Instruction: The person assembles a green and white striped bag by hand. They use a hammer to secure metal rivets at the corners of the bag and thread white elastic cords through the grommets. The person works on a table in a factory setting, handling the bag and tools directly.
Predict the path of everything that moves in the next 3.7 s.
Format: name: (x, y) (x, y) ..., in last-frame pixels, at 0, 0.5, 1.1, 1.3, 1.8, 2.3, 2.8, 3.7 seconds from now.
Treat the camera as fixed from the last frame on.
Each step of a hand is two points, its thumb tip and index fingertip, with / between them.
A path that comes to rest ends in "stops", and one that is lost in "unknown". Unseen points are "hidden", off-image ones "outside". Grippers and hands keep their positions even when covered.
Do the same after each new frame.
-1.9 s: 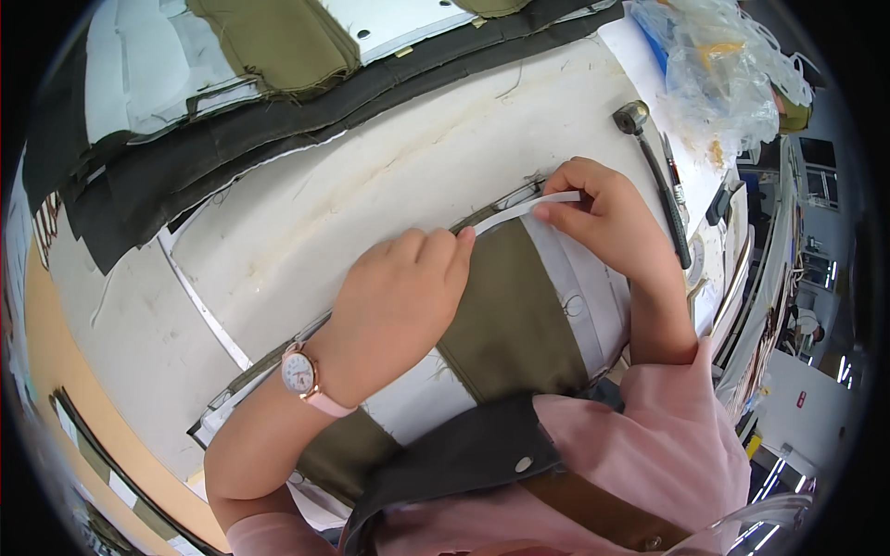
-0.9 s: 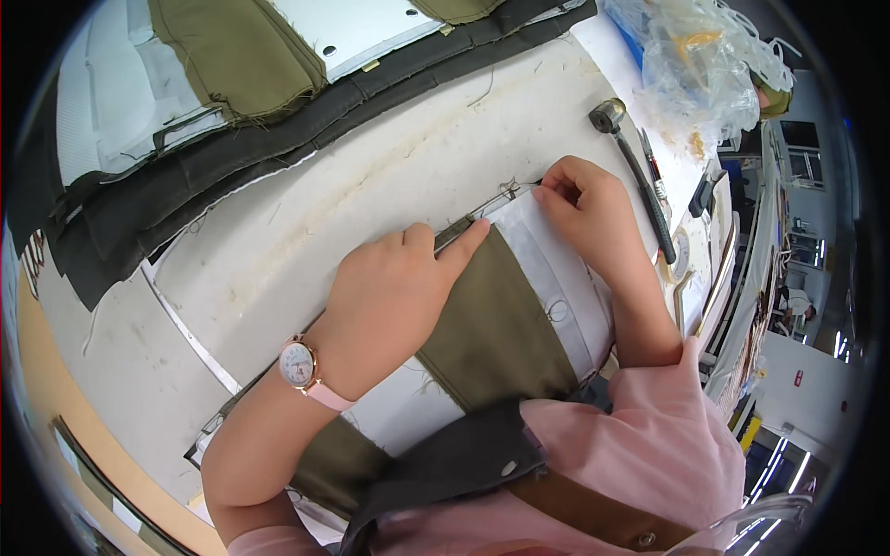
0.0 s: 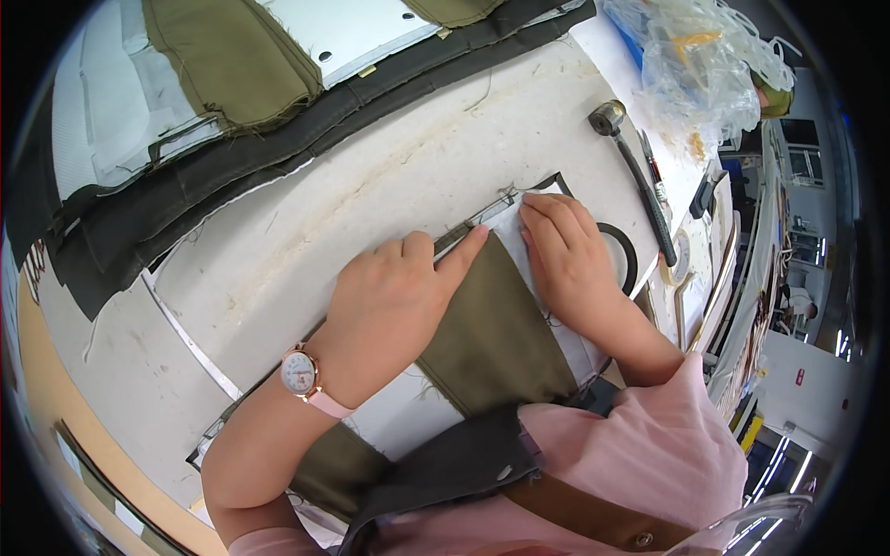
green and white striped bag panel: (406, 384) (406, 384) (406, 384) (406, 384) (385, 402) (381, 414) (372, 422) (376, 422)
narrow white strip: (438, 259) (346, 306) (332, 348) (306, 393) (291, 392) (277, 408) (266, 416) (273, 410)
left hand: (420, 281)/(482, 234) (405, 296)/(433, 251) (338, 457)/(293, 433) (314, 462)/(266, 446) (293, 457)/(241, 436) (279, 464)/(235, 443) (251, 473)/(234, 458) (255, 473)/(228, 455)
right hand: (529, 239)/(521, 209) (503, 237)/(494, 200) (518, 225)/(510, 206) (376, 336)/(350, 328) (244, 416)/(237, 418) (242, 416)/(231, 422) (247, 431)/(227, 438) (237, 425)/(232, 426)

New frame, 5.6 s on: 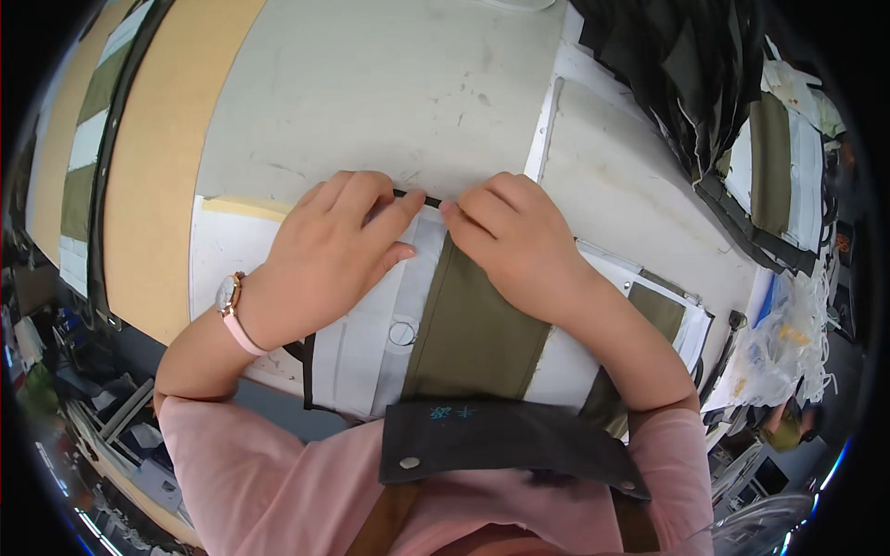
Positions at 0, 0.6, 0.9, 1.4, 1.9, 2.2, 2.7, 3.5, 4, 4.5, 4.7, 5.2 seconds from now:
narrow white strip: (584, 253) (594, 256) (586, 255) (582, 257) (494, 228) (488, 226) (482, 220) (484, 224) (469, 220) (579, 257) (616, 270) (623, 270)
left hand: (394, 256)/(417, 195) (423, 307)/(466, 266) (424, 298)/(454, 238) (410, 256)/(444, 205) (438, 281)/(475, 227) (448, 283)/(471, 231) (448, 283)/(475, 227) (439, 283)/(475, 230) (431, 277)/(467, 225) (426, 265)/(449, 217) (436, 265)/(462, 216) (463, 287)/(496, 237)
right hand: (472, 236)/(457, 219) (482, 223)/(484, 218) (482, 219)/(478, 217) (478, 259)/(472, 244) (514, 235)/(513, 226) (514, 246)/(515, 233) (500, 241)/(506, 233) (500, 232)/(508, 224) (496, 250)/(494, 239) (485, 263)/(483, 244) (526, 247)/(522, 233) (535, 273)/(533, 259)

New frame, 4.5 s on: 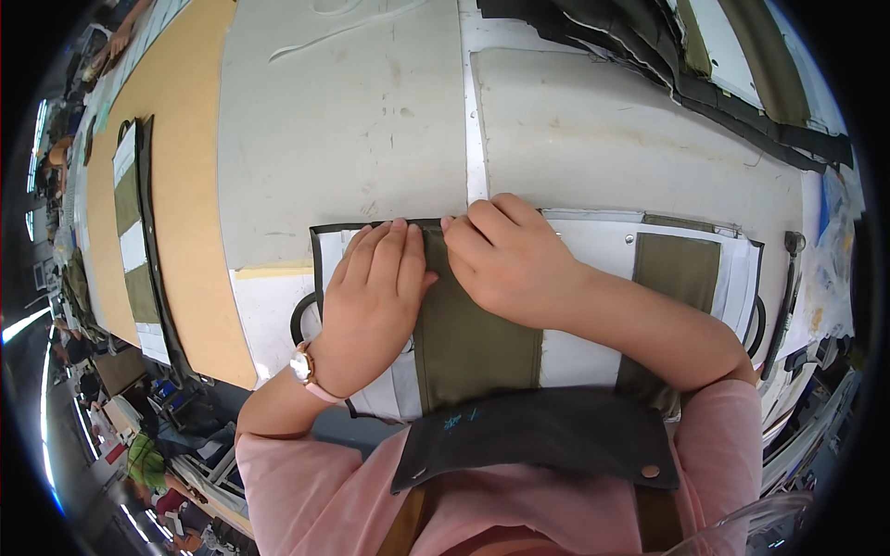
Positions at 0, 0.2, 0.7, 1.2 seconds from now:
narrow white strip: (570, 225) (616, 227) stops
left hand: (422, 275)/(421, 229) (431, 273)/(432, 225) (464, 286)/(473, 232) (467, 277)/(461, 219)
right hand: (474, 259)/(464, 242) (509, 232)/(498, 220) (530, 254)/(520, 242) (512, 248)/(497, 231)

